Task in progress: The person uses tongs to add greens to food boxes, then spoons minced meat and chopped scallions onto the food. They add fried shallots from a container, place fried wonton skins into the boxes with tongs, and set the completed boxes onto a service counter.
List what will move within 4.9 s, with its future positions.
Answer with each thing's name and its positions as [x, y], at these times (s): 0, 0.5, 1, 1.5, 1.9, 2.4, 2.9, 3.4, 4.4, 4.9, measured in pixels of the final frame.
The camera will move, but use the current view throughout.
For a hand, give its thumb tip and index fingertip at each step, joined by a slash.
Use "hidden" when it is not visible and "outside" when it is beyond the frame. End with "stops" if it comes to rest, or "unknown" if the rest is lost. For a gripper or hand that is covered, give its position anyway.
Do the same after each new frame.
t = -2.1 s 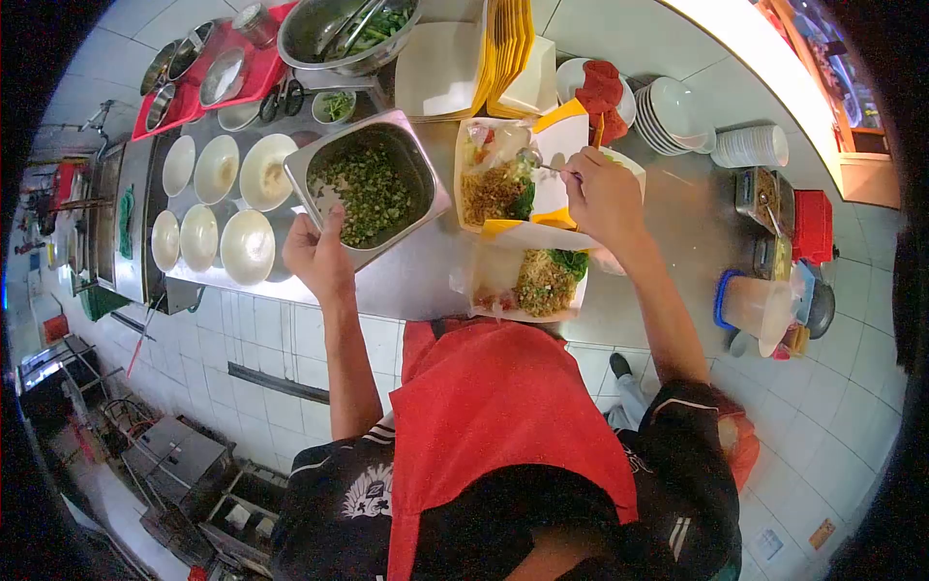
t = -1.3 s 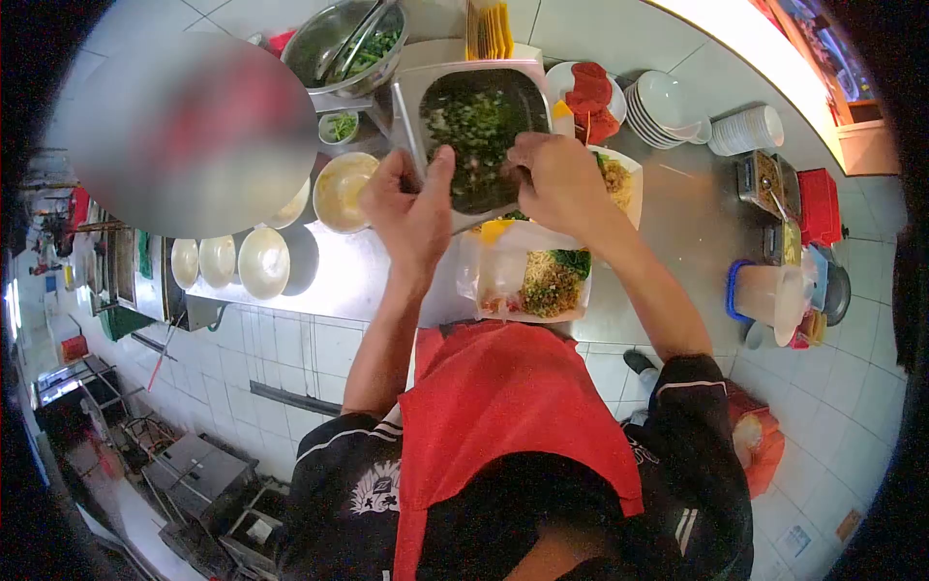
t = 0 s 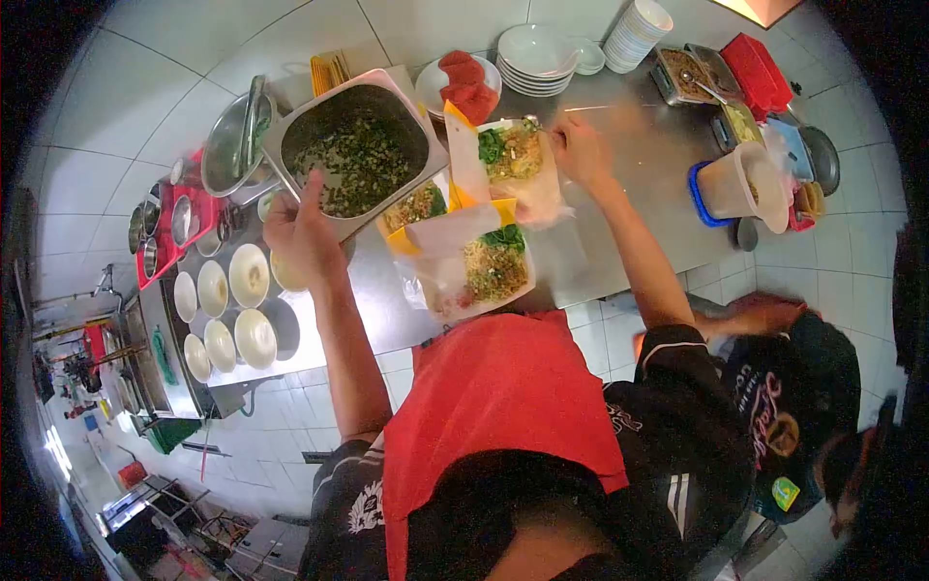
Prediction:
steel pan of chopped scallions: [353, 151] [406, 144] [424, 143] [546, 124] [645, 129] [685, 128] [695, 120] stops
metal scallion spoon: [540, 128] [549, 119] [545, 118] [615, 166] hidden hidden hidden hidden hidden hidden
plastic tub of fried shallots: [743, 186] [743, 186] [743, 186] [743, 186] [743, 186] [743, 186] [752, 189] [758, 239] [475, 325] [334, 347]
metal shallot spoon: hidden hidden hidden hidden hidden hidden hidden [744, 248] [549, 295] [505, 269]
left hand: [313, 178]/[313, 175] [355, 160]/[357, 168] [377, 159]/[377, 174] [514, 133]/[506, 128] [630, 132]/[628, 137] [673, 139]/[665, 135] [737, 167]/[727, 174] [731, 226]/[726, 229] [417, 341]/[422, 333] [297, 375]/[306, 376]
right hand: [556, 136]/[559, 133] [563, 129]/[566, 130] [557, 134]/[560, 139] [617, 179]/[634, 161] [626, 283]/[635, 270] [687, 284]/[694, 273] [695, 292]/[701, 283] [745, 258]/[747, 260] [587, 307]/[583, 304] [525, 282]/[532, 278]

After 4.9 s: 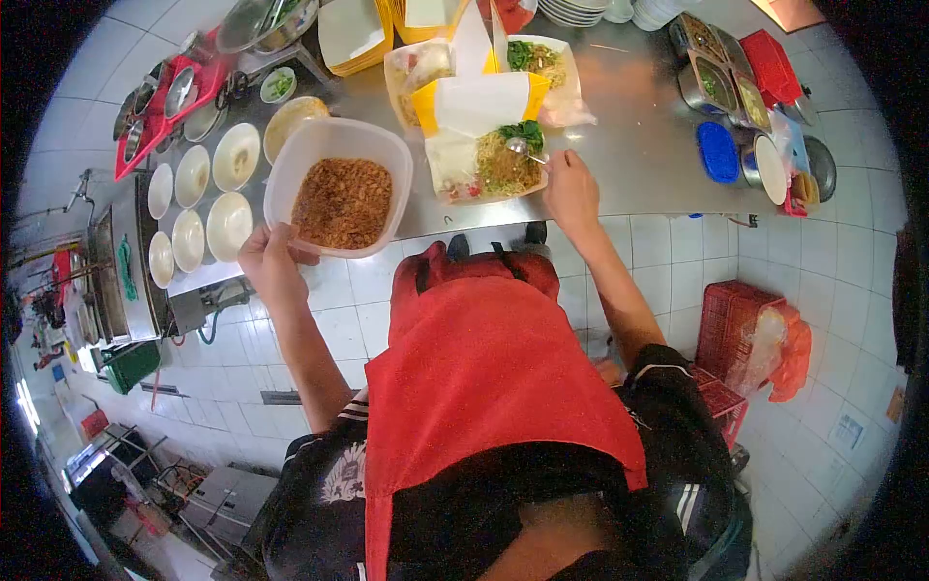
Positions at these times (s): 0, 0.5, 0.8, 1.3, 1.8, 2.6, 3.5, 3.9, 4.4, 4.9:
plastic tub of fried shallots: [338, 189] [370, 172] [387, 164] [365, 126] [325, 145] [345, 96] [341, 67] [403, 77] [684, 108] [753, 156]
metal shallot spoon: [530, 153] [397, 160] [383, 189] [394, 91] [440, 49] [361, 125] [575, 22] [572, 38] [722, 114] hidden
left hand: [284, 223]/[293, 228] [316, 201]/[325, 210] [333, 185]/[331, 211] [308, 147]/[313, 170] [275, 172]/[281, 187] [285, 115]/[284, 147] [273, 91]/[279, 107] [313, 115]/[321, 123] [680, 105]/[681, 112] [755, 149]/[749, 151]
right hand: [550, 168]/[557, 166] [443, 167]/[438, 161] [405, 183]/[402, 181] [427, 81]/[427, 84] [470, 51]/[469, 44] [394, 121]/[389, 114] [602, 28]/[605, 32] [590, 49]/[593, 44] [741, 126]/[742, 117] [769, 186]/[762, 183]

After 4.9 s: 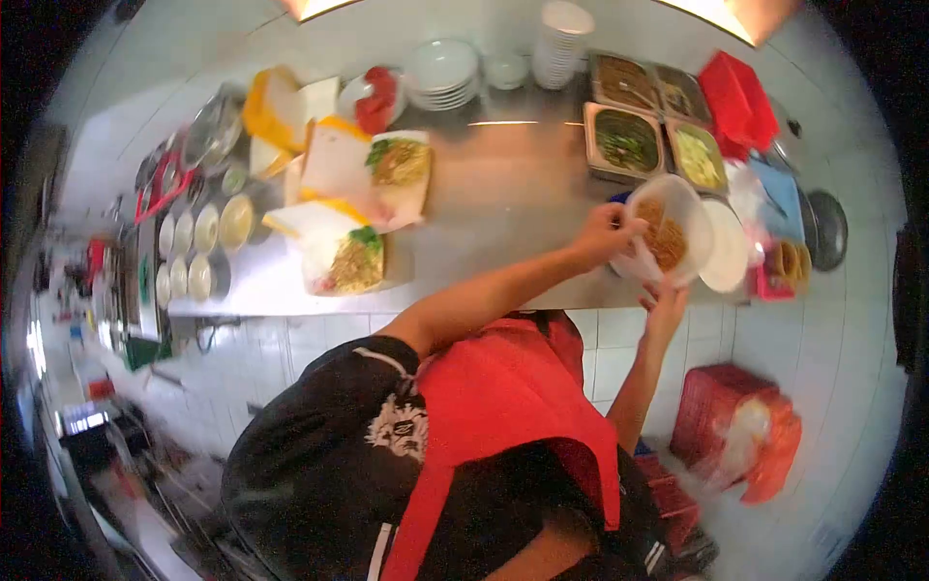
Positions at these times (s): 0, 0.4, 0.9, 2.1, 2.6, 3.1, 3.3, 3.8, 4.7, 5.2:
clear plastic liner sheet: [311, 173] [311, 173] [311, 173] [303, 177] [316, 172] [330, 172] [324, 173] [311, 191] [301, 201] [301, 201]
left hand: [642, 224]/[638, 227] [362, 206]/[354, 203] [291, 263]/[288, 269] [273, 187]/[273, 184] [283, 169]/[290, 168] [302, 179]/[303, 172] [295, 176]/[295, 172] [302, 213]/[307, 210] [190, 160]/[195, 160] [314, 325]/[320, 327]
right hand: [669, 274]/[671, 269] [674, 264]/[676, 264] [391, 212]/[390, 201] [488, 318]/[493, 320] [410, 329]/[415, 327] [409, 335]/[414, 334] [410, 336]/[416, 334] [414, 335]/[419, 334] [393, 353]/[398, 352] [178, 177]/[176, 168]

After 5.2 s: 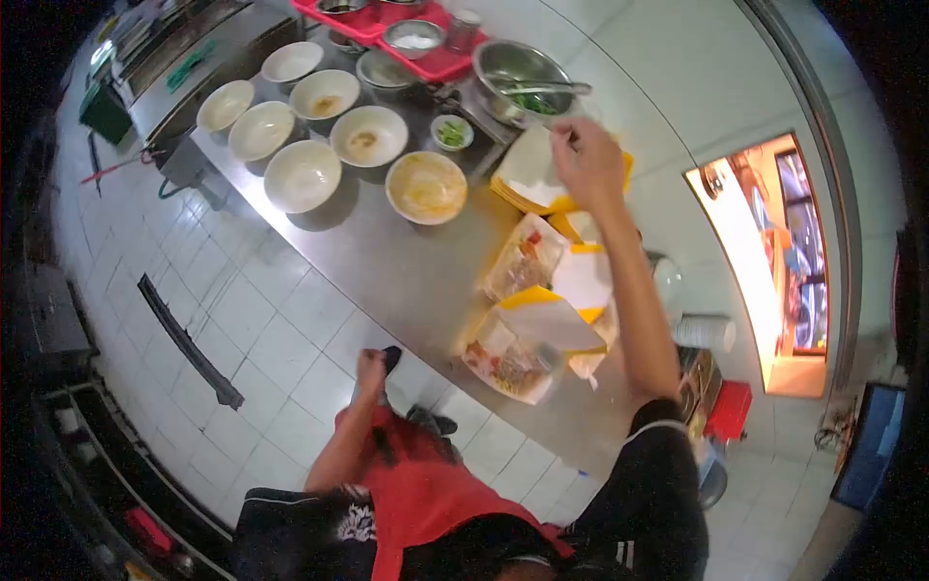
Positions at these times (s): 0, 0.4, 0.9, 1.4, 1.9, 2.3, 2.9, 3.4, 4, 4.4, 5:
metal tongs: [541, 87] [533, 87] [563, 105] [402, 421] [456, 421] [456, 394] [449, 389] [447, 406] [450, 394] [442, 397] [528, 395]
plastic tub of fried wonton skins: hidden hidden hidden [420, 359] [411, 379] stops
left hand: [378, 350]/[377, 353] [449, 352]/[449, 338] [460, 347]/[455, 337] [421, 387]/[419, 388] [408, 421]/[410, 419] stops
right hand: [559, 141]/[562, 126] [549, 95]/[561, 89] [573, 128]/[585, 136] [442, 453]/[437, 432] [467, 440]/[473, 429] [461, 415]/[468, 415] [458, 413]/[459, 412] [457, 428]/[463, 416] [457, 416]/[462, 406] [455, 420]/[454, 416] [526, 432]/[523, 426]

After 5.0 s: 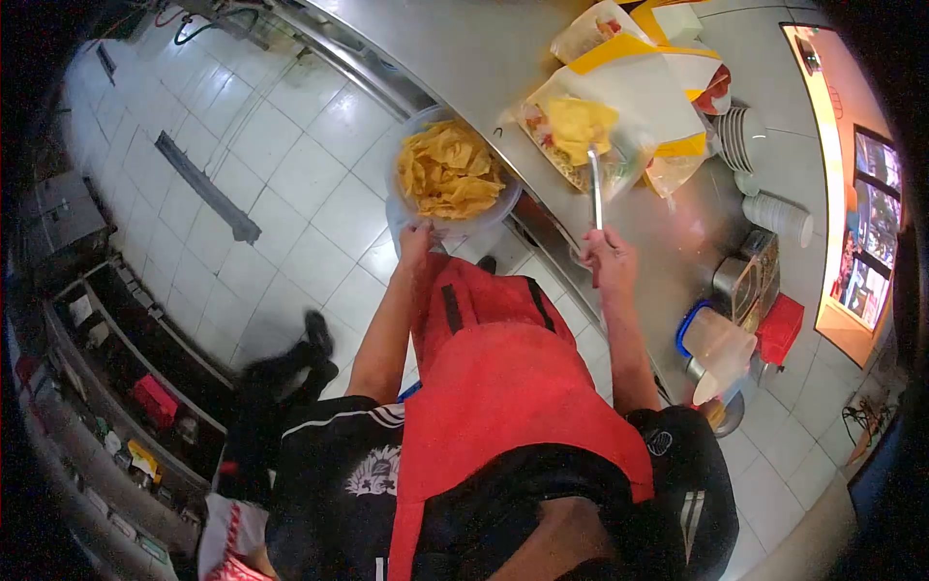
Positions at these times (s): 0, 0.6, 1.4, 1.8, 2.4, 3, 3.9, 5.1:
metal tongs: [597, 192] [488, 192] [480, 198] [476, 201] [499, 199] [525, 198] [752, 209] [435, 185]
left hand: [430, 221]/[433, 224] [426, 221]/[430, 227] [428, 223]/[428, 225] [427, 222]/[430, 225] [431, 221]/[435, 221] [431, 220]/[433, 222] [432, 215]/[437, 219] [448, 218]/[451, 216]
right hand: [592, 235]/[587, 230] [498, 217]/[506, 210] [494, 201]/[496, 203] [513, 198]/[517, 193] [493, 206]/[493, 205] [561, 221]/[556, 216] [751, 242]/[750, 237] [455, 199]/[464, 195]

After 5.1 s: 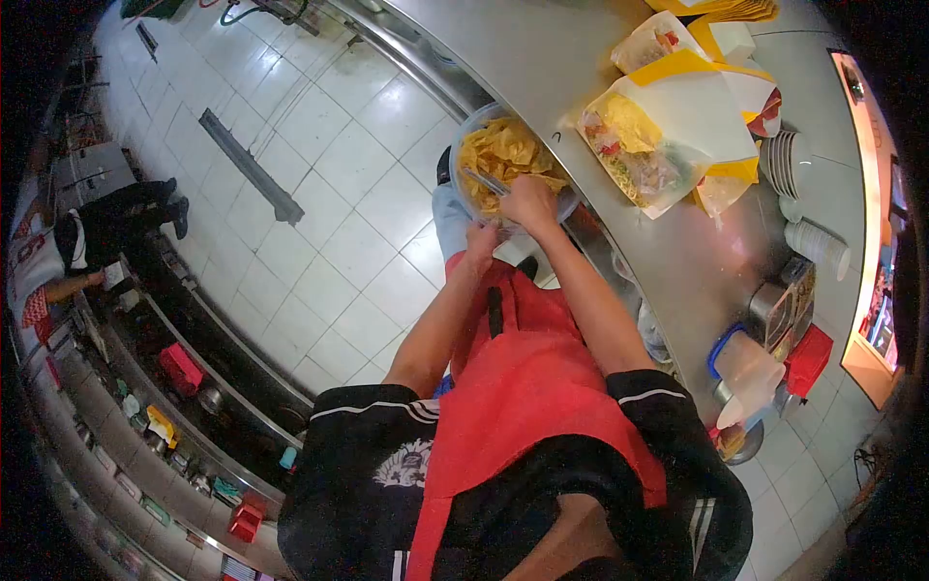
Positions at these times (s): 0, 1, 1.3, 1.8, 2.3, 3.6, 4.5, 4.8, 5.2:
metal tongs: [489, 183] [818, 136] [773, 76] hidden hidden hidden hidden hidden hidden
plastic tub of fried wonton skins: [508, 164] [516, 154] [517, 146] hidden hidden hidden hidden hidden hidden
yellow and white food box: [658, 44] [658, 44] [658, 44] [658, 44] [658, 44] [702, 94] [805, 125] [851, 139] hidden
yellow and white food box: [726, 189] [726, 189] [726, 189] [726, 189] [726, 189] [747, 168] [825, 206] [873, 220] [886, 200]
clear plastic liner sheet: [644, 46] [644, 46] [644, 46] [644, 46] [644, 46] [683, 86] [788, 115] [840, 135] hidden
left hand: [498, 217]/[501, 215] [516, 186]/[516, 189] [528, 160]/[529, 167] [551, 123]/[557, 118] [513, 104]/[511, 117] [682, 53]/[684, 74] [785, 77]/[793, 102] [844, 93]/[844, 110] unknown
right hand: [508, 199]/[517, 196] [816, 174]/[804, 168] [780, 97]/[774, 101] [806, 49]/[804, 54] unknown

